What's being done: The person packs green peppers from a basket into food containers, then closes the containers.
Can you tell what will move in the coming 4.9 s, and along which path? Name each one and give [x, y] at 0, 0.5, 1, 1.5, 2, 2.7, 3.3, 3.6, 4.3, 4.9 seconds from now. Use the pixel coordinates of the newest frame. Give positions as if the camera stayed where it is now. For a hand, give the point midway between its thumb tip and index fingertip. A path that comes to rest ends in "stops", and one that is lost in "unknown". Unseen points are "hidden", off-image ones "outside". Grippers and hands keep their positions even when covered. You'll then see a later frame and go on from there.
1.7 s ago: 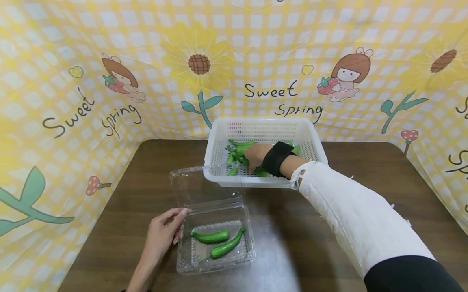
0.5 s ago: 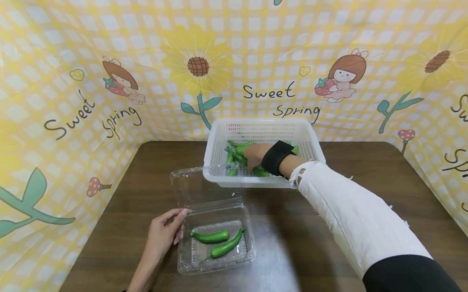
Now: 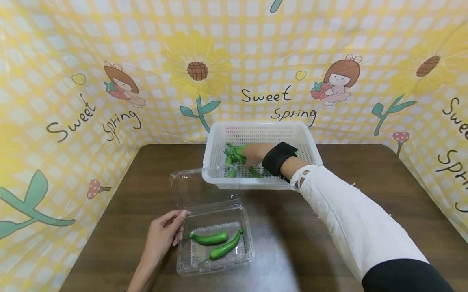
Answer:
first pair of green peppers: [247, 162] [248, 162] [252, 157] [255, 151] [259, 150] [263, 148] [266, 146] [265, 149] [264, 157] [260, 176]
right hand: [240, 165] [240, 163] [246, 158] [248, 154] [252, 152] [256, 154] [259, 153] [257, 153] [257, 162] [252, 179]

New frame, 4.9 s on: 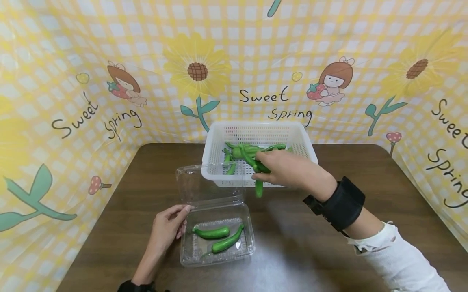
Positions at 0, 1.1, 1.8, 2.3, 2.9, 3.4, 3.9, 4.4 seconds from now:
first pair of green peppers: [257, 172] [236, 202] [231, 220] [228, 225] [225, 231] [222, 232] [217, 237] [215, 239]
right hand: [250, 175] [230, 205] [223, 220] [222, 228] [220, 234] [217, 237] [211, 241] [211, 241]

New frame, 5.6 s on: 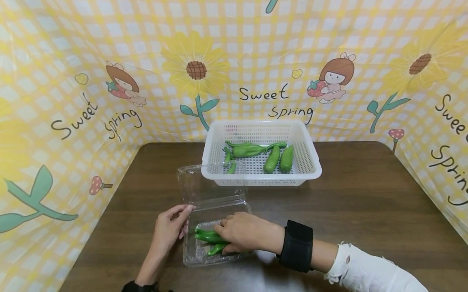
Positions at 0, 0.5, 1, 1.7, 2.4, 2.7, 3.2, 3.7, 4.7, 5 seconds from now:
right hand: [213, 242] [214, 242] [212, 241] [210, 238] [218, 195] [226, 172] [239, 136] [247, 128] [228, 160] [227, 161]

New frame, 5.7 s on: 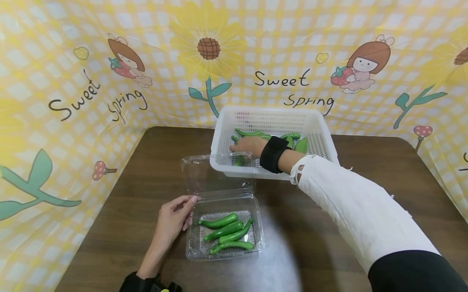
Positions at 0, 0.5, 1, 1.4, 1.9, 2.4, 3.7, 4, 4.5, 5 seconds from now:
second pair of green peppers: [238, 156] [239, 157] [241, 157] [241, 155] [243, 153] [246, 148] [262, 142] [264, 142] [267, 141] [271, 140]
right hand: [232, 153] [233, 154] [236, 153] [236, 152] [238, 152] [239, 151] [251, 142] [253, 144] [256, 143] [260, 143]

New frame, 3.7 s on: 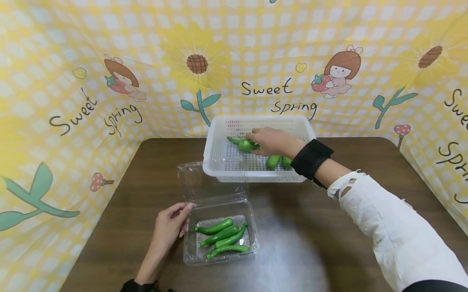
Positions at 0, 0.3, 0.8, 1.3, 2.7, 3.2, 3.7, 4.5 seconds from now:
second pair of green peppers: [249, 145] [251, 145] [253, 144] [256, 144] [260, 148] [263, 154] [259, 165] [252, 184]
right hand: [241, 147] [242, 148] [245, 147] [248, 148] [251, 153] [253, 160] [251, 170] [245, 189]

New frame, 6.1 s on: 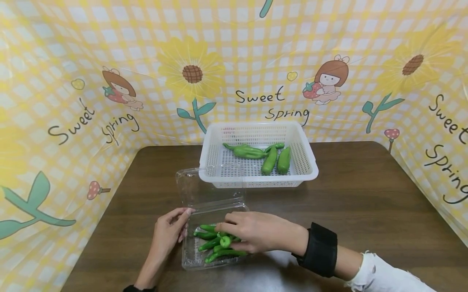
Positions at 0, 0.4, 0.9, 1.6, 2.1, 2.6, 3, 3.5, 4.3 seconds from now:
right hand: [216, 239] [219, 238] [222, 235] [221, 234] [221, 234] [224, 235] [225, 235] [225, 229] [232, 187]

